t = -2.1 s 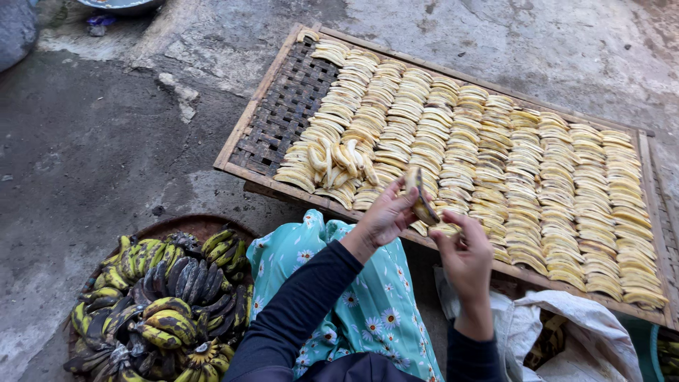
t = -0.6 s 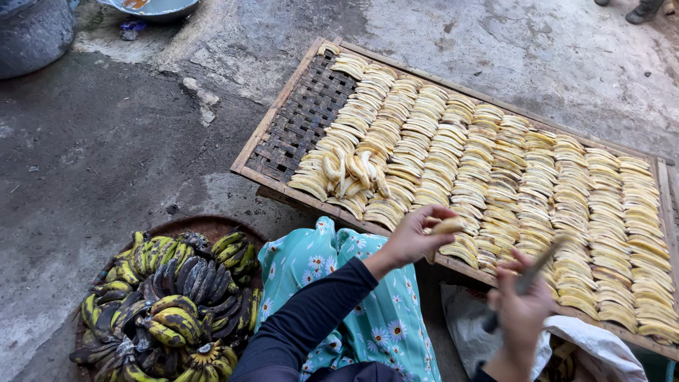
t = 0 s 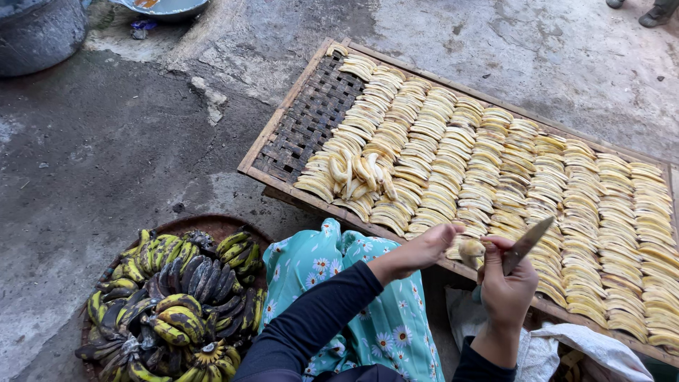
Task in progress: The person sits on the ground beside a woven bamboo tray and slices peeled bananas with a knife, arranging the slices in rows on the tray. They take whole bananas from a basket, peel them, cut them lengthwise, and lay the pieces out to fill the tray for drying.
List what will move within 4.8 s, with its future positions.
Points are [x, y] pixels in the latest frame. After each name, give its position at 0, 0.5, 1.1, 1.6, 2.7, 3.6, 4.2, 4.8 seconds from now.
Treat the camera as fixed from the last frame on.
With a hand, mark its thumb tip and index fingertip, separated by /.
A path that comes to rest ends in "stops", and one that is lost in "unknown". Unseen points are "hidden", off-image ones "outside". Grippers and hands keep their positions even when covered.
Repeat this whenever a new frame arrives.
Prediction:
kitchen knife: [518, 254] [541, 248] [625, 340] [386, 226] hidden hidden [462, 193] hidden
small ripe banana: [467, 248] [439, 226] [389, 185] [363, 188] [359, 186] [370, 179] [367, 170] hidden
left hand: [454, 232]/[464, 231] [443, 245]/[460, 211] [381, 162]/[393, 150] [352, 157]/[369, 153] [339, 164]/[351, 157] [365, 152]/[377, 147] [371, 154]/[354, 154] [123, 317]/[113, 314]
right hand: [488, 244]/[484, 240] [515, 234]/[509, 231] [611, 344]/[649, 351] [393, 238]/[386, 208] [372, 217]/[368, 191] [373, 187]/[377, 157] [459, 210]/[481, 187] [557, 250]/[575, 241]

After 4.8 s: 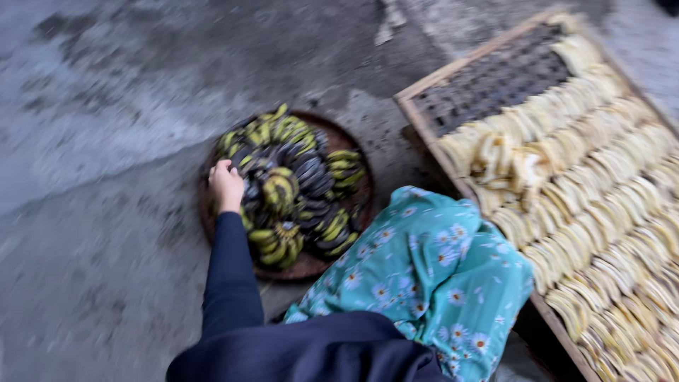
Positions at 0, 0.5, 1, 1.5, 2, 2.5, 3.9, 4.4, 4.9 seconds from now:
small yellow-green banana: hidden [230, 205] [227, 190] [518, 244] outside outside outside [560, 369] outside
left hand: [238, 164]/[233, 157] [256, 199]/[227, 197] [245, 189]/[243, 191] [509, 244]/[519, 236] outside outside outside [557, 344]/[569, 354] outside

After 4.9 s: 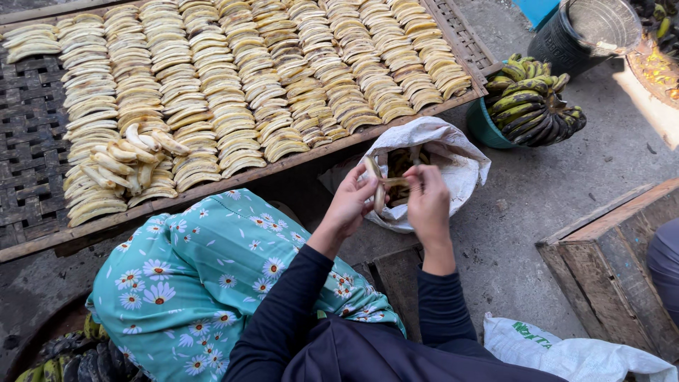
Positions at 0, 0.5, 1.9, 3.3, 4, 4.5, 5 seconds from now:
kitchen knife: [438, 200] [397, 224] hidden [270, 123] [287, 115] [350, 114] [372, 112]
small yellow-green banana: [376, 183] [350, 180] [352, 204] [109, 124] [156, 140] hidden hidden
left hand: [373, 177]/[374, 163] [333, 156]/[342, 140] [327, 172]/[350, 173] [83, 121]/[97, 114] [151, 139]/[136, 138] outside outside
right hand: [410, 175]/[410, 175] [410, 205]/[397, 177] [351, 208]/[352, 179] [288, 141]/[276, 112] [298, 141]/[293, 113] [338, 102]/[334, 90] [366, 102]/[363, 88]

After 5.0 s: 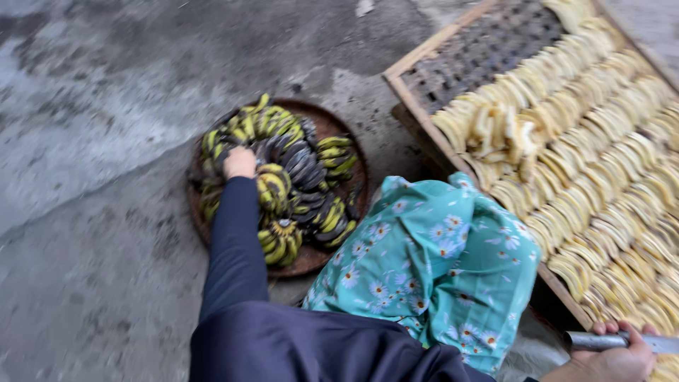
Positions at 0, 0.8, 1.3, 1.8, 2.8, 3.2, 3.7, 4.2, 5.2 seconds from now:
kitchen knife: [626, 342] outside outside outside outside outside outside outside [570, 351]
small dark-skinned banana: [236, 155] [636, 271] outside outside [598, 366] outside outside [612, 381] [549, 286]
dark banana peel: hidden hidden hidden hidden [598, 366] outside outside outside hidden
left hand: [252, 147]/[250, 149] [600, 275]/[632, 252] outside outside [603, 369]/[607, 355] outside outside/[620, 381] outside [561, 247]/[580, 269]
right hand: [638, 334]/[654, 325] outside outside outside outside outside outside outside [549, 366]/[579, 343]

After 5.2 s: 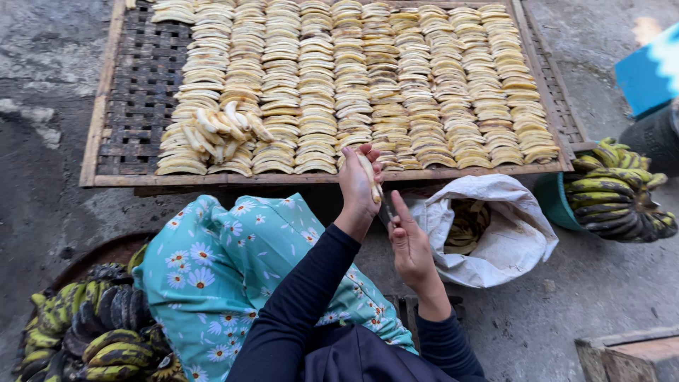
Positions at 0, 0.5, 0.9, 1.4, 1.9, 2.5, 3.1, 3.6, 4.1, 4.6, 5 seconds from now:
kitchen knife: [388, 210] [295, 195] [214, 152] [112, 98] [203, 35] [172, 22] [139, 8] stops
small dark-skinned banana: [368, 176] [349, 182] [347, 199] [307, 180] [210, 87] [206, 72] hidden hidden hidden hidden hidden
banana slice: hidden hidden hidden hidden hidden [198, 63] [173, 23] stops
banana slice: hidden hidden hidden hidden hidden [196, 71] [124, 57] [153, 55] [184, 34] [175, 30] [175, 31]
left hand: [344, 148]/[368, 147] [320, 149]/[345, 149] [317, 164]/[343, 168] [280, 144]/[311, 143] [226, 86]/[229, 90] [204, 77]/[195, 74] [124, 65]/[135, 58] [168, 68]/[152, 57] [155, 57]/[145, 60] [147, 57]/[137, 56] [189, 65]/[180, 63]
right hand: [397, 230]/[398, 195] [364, 224]/[363, 191] [357, 211]/[353, 180] [316, 182]/[312, 150] [295, 115]/[303, 86] [217, 65]/[215, 54] [187, 19]/[187, 12] [177, 14]/[182, 15] [176, 30]/[176, 30] [178, 30]/[181, 26] [232, 131]/[232, 107]

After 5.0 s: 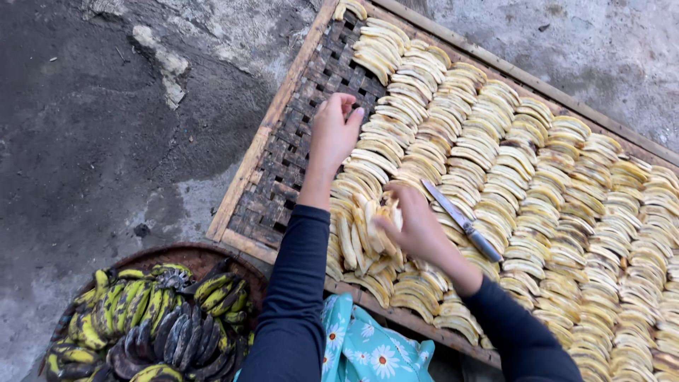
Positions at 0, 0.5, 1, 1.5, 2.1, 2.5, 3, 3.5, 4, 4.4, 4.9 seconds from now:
handful of banana slices: [388, 215] [384, 211] [401, 192] [363, 114] [322, 118] [314, 112] [327, 115] [317, 110] [320, 101] [325, 107] [307, 113]
banana slice: hidden hidden hidden hidden [348, 81] [360, 67] [362, 66] [364, 64] [364, 64] [364, 64] hidden
banana slice: hidden hidden hidden hidden hidden hidden [344, 106] [358, 69] stops
banana slice: hidden hidden hidden hidden hidden hidden hidden hidden [329, 99] [336, 109] [359, 75]
left hand: [361, 110]/[352, 100] [367, 111]/[358, 102] [381, 125]/[375, 130] [367, 103]/[370, 97] [329, 96]/[317, 91] [327, 93]/[308, 87] [339, 98]/[321, 86] [302, 92]/[299, 79] [329, 97]/[305, 85] [332, 95]/[313, 83] [298, 94]/[286, 92]
right hand: [374, 215]/[386, 184] [389, 248]/[365, 213] [403, 200]/[406, 182] [374, 140]/[377, 118] [358, 76]/[351, 69] [365, 60]/[374, 60] [354, 70]/[342, 71] [367, 68]/[369, 62] [344, 106]/[337, 97] [332, 112]/[334, 104] [355, 76]/[360, 69]

